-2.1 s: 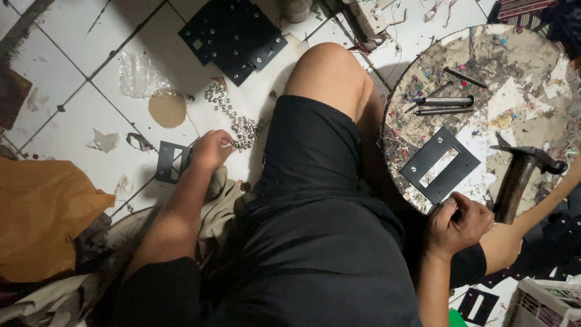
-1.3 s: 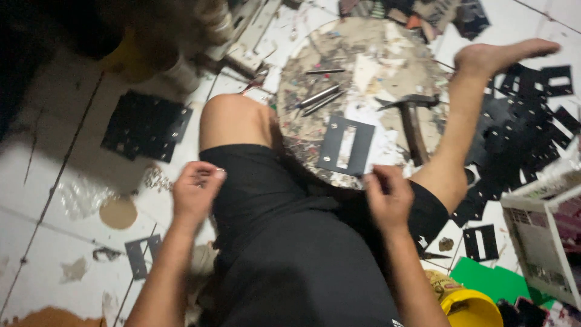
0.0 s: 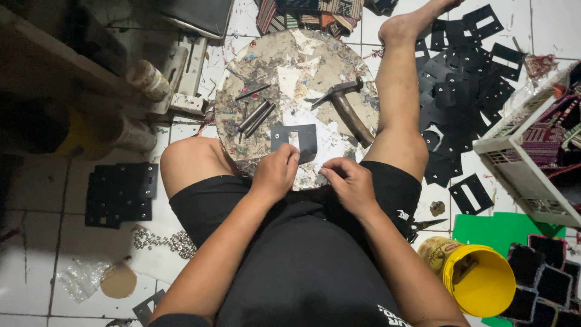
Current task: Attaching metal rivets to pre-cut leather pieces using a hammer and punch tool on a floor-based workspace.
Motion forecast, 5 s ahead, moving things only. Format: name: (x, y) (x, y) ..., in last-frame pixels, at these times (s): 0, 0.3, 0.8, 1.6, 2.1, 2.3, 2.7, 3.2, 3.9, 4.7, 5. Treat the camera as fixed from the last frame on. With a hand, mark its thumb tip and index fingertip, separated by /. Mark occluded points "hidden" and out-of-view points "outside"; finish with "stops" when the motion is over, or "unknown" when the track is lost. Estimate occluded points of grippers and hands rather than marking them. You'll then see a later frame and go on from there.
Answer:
left hand: (297, 157)/(296, 155) (295, 155)/(296, 155) (294, 153)/(296, 153) (302, 174)/(305, 165) (302, 178)/(306, 167) (303, 173)/(307, 164) (310, 157)/(315, 135) (312, 155)/(316, 131) (312, 155)/(316, 129) (303, 153)/(303, 137) (301, 153)/(301, 138)
right hand: (322, 170)/(323, 165) (309, 161)/(310, 158) (307, 159)/(309, 156) (314, 171)/(312, 165) (308, 189)/(311, 165) (306, 192)/(311, 164) (305, 192)/(312, 164) (301, 195)/(309, 164) (313, 195)/(311, 164) stops

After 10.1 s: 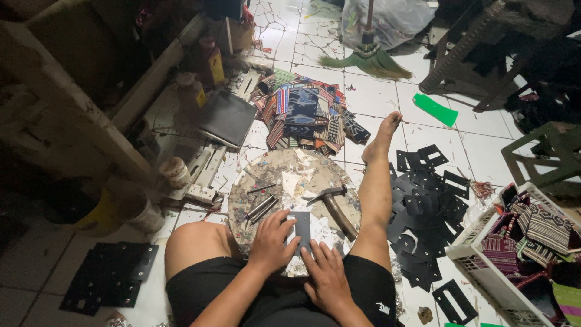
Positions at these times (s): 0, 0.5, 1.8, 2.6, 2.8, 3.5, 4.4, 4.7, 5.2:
small silver rivet cap: hidden hidden hidden hidden hidden hidden (239, 252) (292, 255) hidden
left hand: (298, 237)/(296, 221) (298, 238)/(295, 222) (206, 238)/(191, 225) (162, 261)/(157, 254) (106, 316)/(114, 314) outside (237, 254)/(234, 249) (288, 256)/(285, 249) (297, 271)/(298, 259)
right hand: (308, 284)/(302, 251) (306, 281)/(302, 250) (307, 283)/(303, 250) (309, 284)/(308, 250) (304, 281)/(308, 249) (310, 281)/(304, 248) (298, 268)/(303, 244) (295, 261)/(297, 242) (310, 254)/(308, 251)

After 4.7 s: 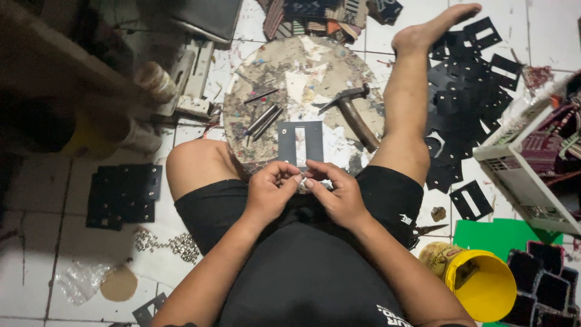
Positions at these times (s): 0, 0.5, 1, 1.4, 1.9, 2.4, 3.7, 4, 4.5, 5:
thick metal punch: (261, 119) (261, 119) (261, 119) (261, 119) (261, 119) (261, 119) (261, 119) (263, 115) (247, 115) (281, 145)
small silver rivet cap: (302, 176) hidden hidden hidden hidden hidden (317, 157) (317, 157) hidden hidden
left hand: (298, 177)/(295, 168) (309, 191)/(309, 178) (319, 199)/(320, 168) (304, 194)/(302, 166) unknown
right hand: (306, 183)/(307, 163) (323, 172)/(321, 168) (319, 164)/(316, 161) (319, 161)/(313, 161) (316, 160)/(313, 159) (317, 161)/(318, 164) (318, 164)/(320, 152) (318, 164)/(319, 152) (316, 163)/(317, 157) (316, 161)/(316, 158)

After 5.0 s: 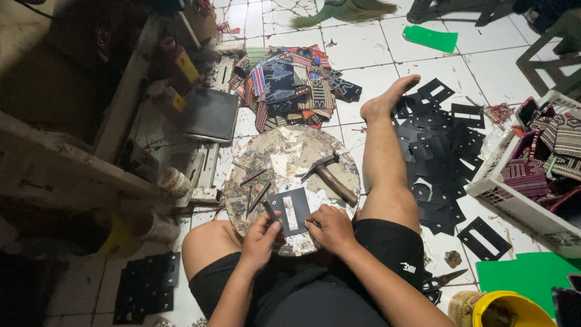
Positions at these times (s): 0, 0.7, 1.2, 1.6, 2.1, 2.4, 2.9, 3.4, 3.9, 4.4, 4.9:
hammer with wooden handle: (329, 175) (329, 175) (329, 175) (329, 175) (329, 175) (329, 175) (329, 175) (329, 175) (329, 175) (328, 174) (343, 184)
thick metal punch: (271, 214) (276, 219) (287, 214) (290, 215) (290, 215) (291, 216) (293, 216) (297, 219) (302, 217) (308, 215) (313, 213)
left hand: (277, 223)/(281, 214) (284, 224)/(285, 215) (294, 218)/(294, 209) (297, 219)/(297, 209) (297, 220)/(297, 210) (299, 219)/(299, 210) (300, 219)/(301, 210) (304, 223)/(303, 218) (300, 225)/(301, 223) (303, 225)/(305, 218) (306, 227)/(307, 221)
right hand: (307, 224)/(308, 221) (308, 226)/(310, 220) (307, 226)/(308, 219) (307, 224)/(308, 219) (308, 223)/(308, 216) (307, 225)/(307, 214) (308, 223)/(307, 214) (308, 225)/(307, 215) (327, 202)/(327, 193) (334, 186)/(345, 187) (343, 202)/(351, 207)

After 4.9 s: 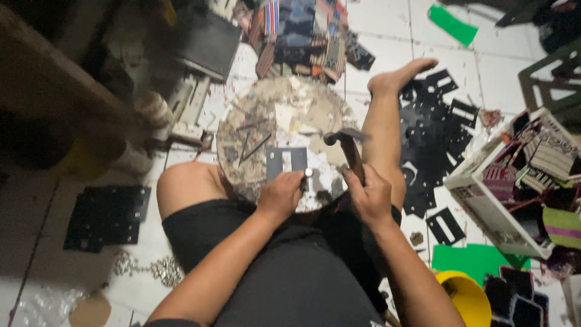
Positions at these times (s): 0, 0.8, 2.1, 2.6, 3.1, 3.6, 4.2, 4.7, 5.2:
hammer with wooden handle: (350, 153) (364, 172) (322, 185) (339, 148) stops
thick metal punch: (307, 175) (305, 177) hidden (295, 173) (291, 172) (282, 165) (237, 177) (91, 286) (114, 277)
left hand: (298, 188)/(300, 182) (297, 188)/(301, 180) (298, 190)/(297, 186) (301, 181)/(297, 181) (299, 176)/(294, 178) (290, 173)/(289, 172) (240, 186)/(244, 179) (104, 281)/(105, 284) (130, 274)/(125, 280)
right hand: (348, 171)/(353, 177) (360, 197)/(357, 200) (325, 204)/(336, 207) (340, 166)/(350, 160) (299, 200)/(302, 190) (298, 200)/(302, 189) (302, 202)/(300, 183) stops

